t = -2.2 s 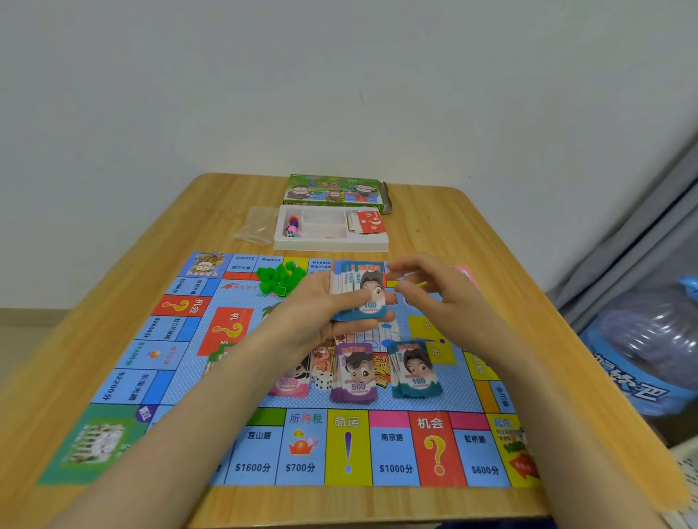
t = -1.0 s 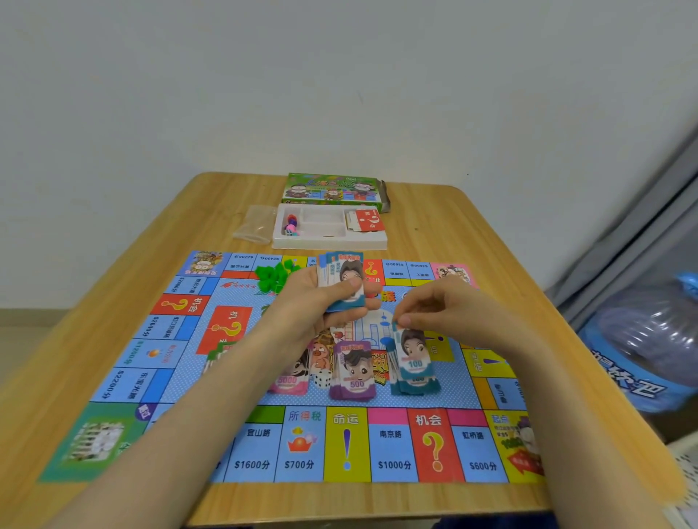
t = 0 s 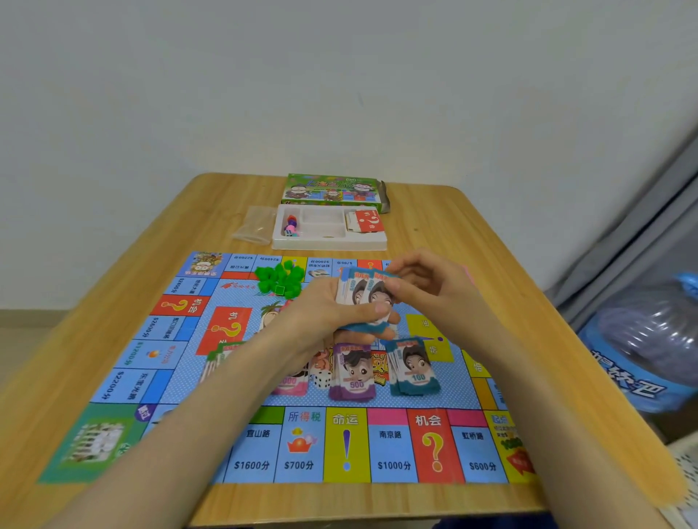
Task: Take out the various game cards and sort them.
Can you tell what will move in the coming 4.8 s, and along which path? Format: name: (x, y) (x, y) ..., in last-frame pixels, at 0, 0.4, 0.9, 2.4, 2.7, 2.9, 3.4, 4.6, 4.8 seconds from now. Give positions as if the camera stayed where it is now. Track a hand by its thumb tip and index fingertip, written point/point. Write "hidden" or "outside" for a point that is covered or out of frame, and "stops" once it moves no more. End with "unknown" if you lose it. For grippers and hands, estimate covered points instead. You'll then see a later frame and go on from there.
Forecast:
teal 100 money card: (377, 302) (392, 288) (393, 313) (411, 366) (411, 366) (411, 366) (411, 366) hidden hidden
teal 100 money card: hidden (366, 291) (363, 289) (378, 299) (389, 297) (394, 286) (401, 296) (412, 365) (412, 365)
teal 100 money card: hidden hidden hidden hidden (365, 297) (365, 290) (367, 290) (373, 297) (385, 298)
left hand: (392, 306)/(394, 294) (376, 289)/(392, 288) (366, 288)/(370, 285) (381, 299)/(384, 289) (377, 292)/(390, 292) (373, 288)/(381, 287) (370, 289)/(368, 283) (377, 298)/(381, 288) (379, 293)/(387, 292)
right hand: (381, 280)/(384, 276) (401, 269)/(396, 264) (397, 297)/(388, 295) (385, 279)/(382, 265) (383, 291)/(384, 262) (395, 272)/(390, 265) (402, 271)/(394, 269) (388, 275)/(383, 271) (382, 287)/(385, 273)

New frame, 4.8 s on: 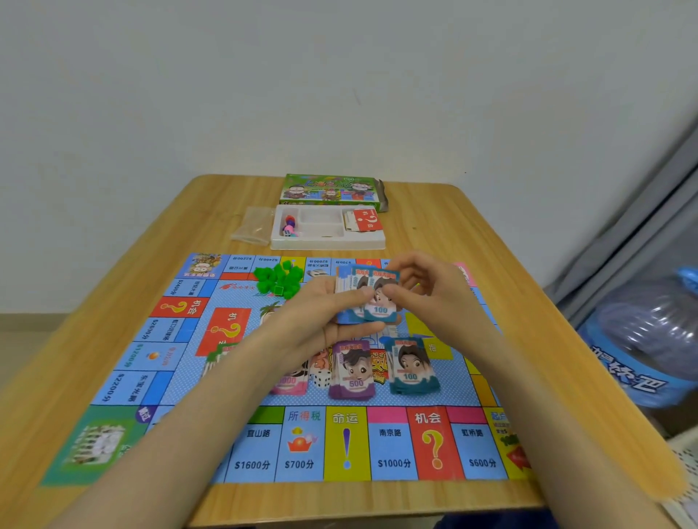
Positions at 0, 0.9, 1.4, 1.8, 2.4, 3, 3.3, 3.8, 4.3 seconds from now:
teal 100 money card: (383, 297) (410, 344) (414, 361) (415, 364) (415, 365) (415, 365) hidden hidden hidden
teal 100 money card: hidden (365, 289) (365, 289) (365, 290) (376, 295) (407, 305) (412, 356) (414, 366) (413, 368)
left hand: (377, 292)/(385, 291) (359, 291)/(363, 288) (363, 292)/(365, 288) (363, 291)/(370, 286) (376, 299)/(377, 288) (365, 287)/(376, 285) stops
right hand: (380, 286)/(383, 272) (393, 317)/(391, 321) (388, 329)/(395, 338) (388, 331)/(402, 339) (385, 283)/(382, 273) (398, 271)/(394, 287) (392, 327)/(394, 332) (391, 341)/(389, 326) (396, 329)/(390, 331)

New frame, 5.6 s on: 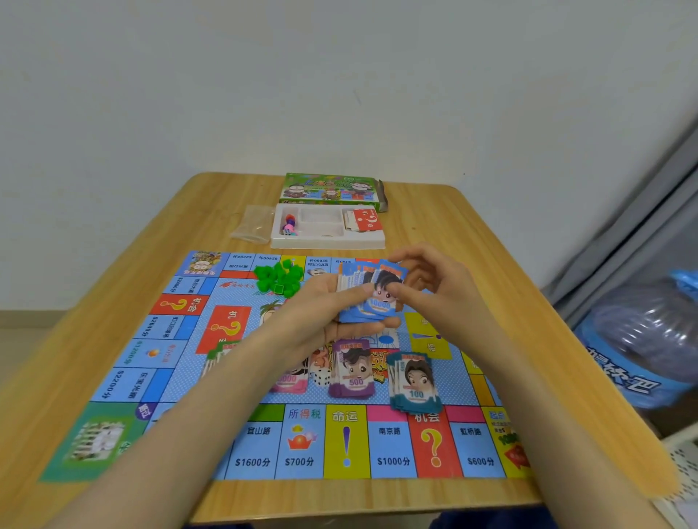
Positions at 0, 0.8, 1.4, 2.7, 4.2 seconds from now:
stack of game money cards: (363, 292) (361, 291) (375, 300) (382, 308) (383, 310)
blue money card: (384, 289) (453, 352) (458, 390) (455, 394) hidden
blue money card: hidden (371, 290) (383, 300) (461, 367) (452, 388)
left hand: (378, 287)/(389, 289) (373, 286)/(390, 288) (387, 294)/(404, 298) (400, 306)/(401, 299) (401, 309)/(406, 302)
right hand: (387, 283)/(386, 260) (441, 322)/(431, 329) (445, 352)/(435, 355) (447, 336)/(445, 339) (433, 352)/(443, 349)

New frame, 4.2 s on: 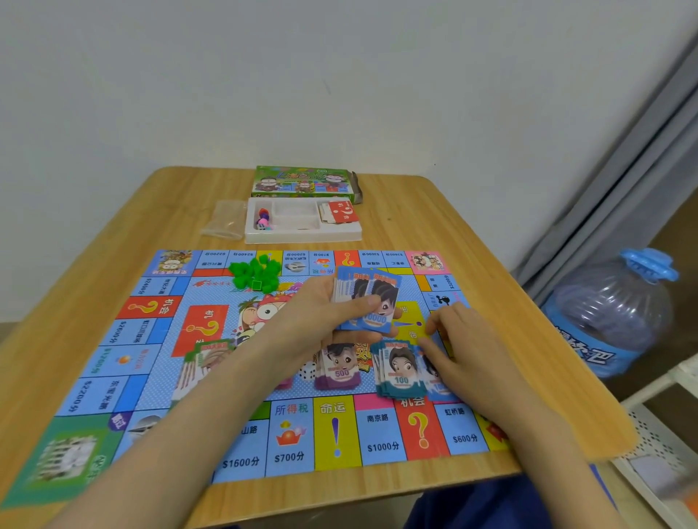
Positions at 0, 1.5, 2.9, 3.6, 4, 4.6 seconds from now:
blue money card: (382, 301) (439, 362) (437, 378) hidden hidden hidden
blue money card: hidden (367, 304) (393, 313) (438, 361) (435, 374) (439, 370)
left hand: (383, 297)/(387, 291) (388, 303)/(391, 302) (392, 304)/(407, 303) (391, 307)/(399, 307) (391, 308)/(399, 308) (396, 318)/(403, 307)
right hand: (414, 339)/(424, 335) (424, 327)/(430, 329) (421, 330)/(399, 295) (423, 326)/(442, 321) (418, 343)/(425, 341) (426, 322)/(414, 300)

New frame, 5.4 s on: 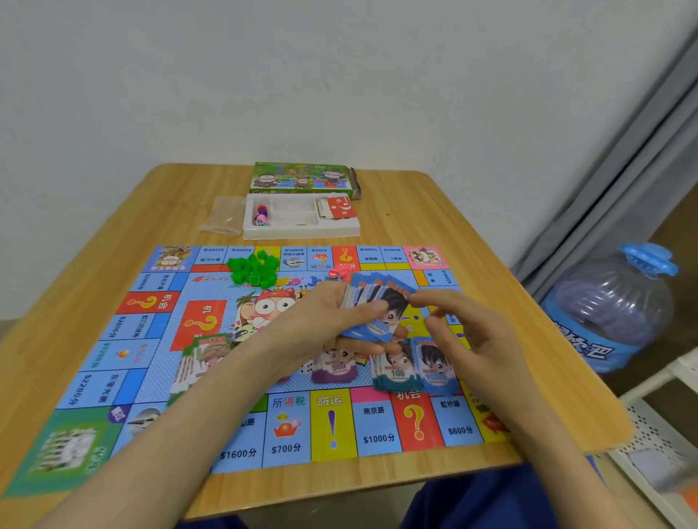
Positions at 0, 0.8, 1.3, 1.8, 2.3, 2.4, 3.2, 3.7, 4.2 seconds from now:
blue money card: (389, 311) (437, 353) (434, 365) (437, 366) (437, 366) (437, 366) hidden hidden hidden
blue money card: hidden (375, 301) (376, 302) (387, 312) (422, 315) (443, 326) (434, 366) stops
blue money card: hidden hidden hidden hidden (377, 305) (375, 304) (375, 304) (376, 305) (387, 317)
right hand: (426, 314)/(404, 297) (428, 315)/(423, 317) (417, 331)/(415, 328) (412, 335)/(389, 295) (443, 297)/(434, 308) (456, 290)/(450, 314) (413, 330)/(430, 347) (424, 308)/(430, 322) (411, 330)/(392, 299)

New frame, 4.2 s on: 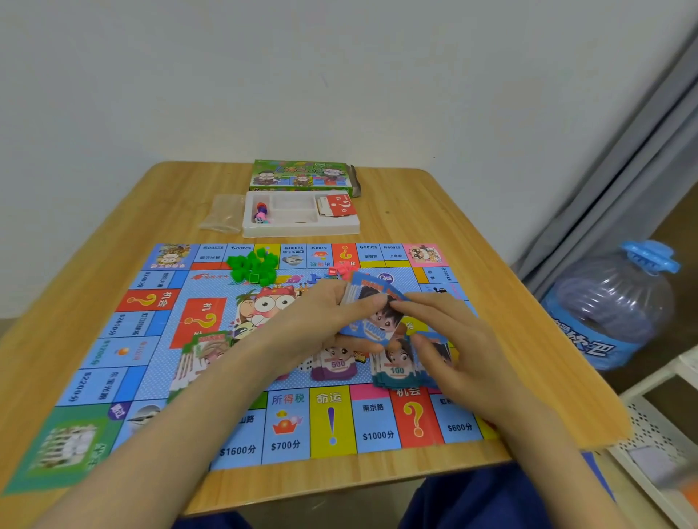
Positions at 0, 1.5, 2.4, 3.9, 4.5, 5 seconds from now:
blue money card: (386, 314) (433, 358) (435, 358) hidden hidden hidden
blue money card: hidden (375, 306) (381, 309) (432, 358) stops
blue money card: hidden hidden hidden (370, 301) (381, 310) (425, 311)
left hand: (391, 298)/(401, 300) (381, 306)/(398, 294) (388, 315)/(398, 304) (379, 301)/(395, 301) (388, 314)/(397, 304) (381, 304)/(398, 298)
right hand: (410, 328)/(391, 296) (417, 321)/(424, 329) (423, 304)/(413, 299) (417, 321)/(420, 324) (422, 319)/(397, 283) (439, 302)/(433, 301)

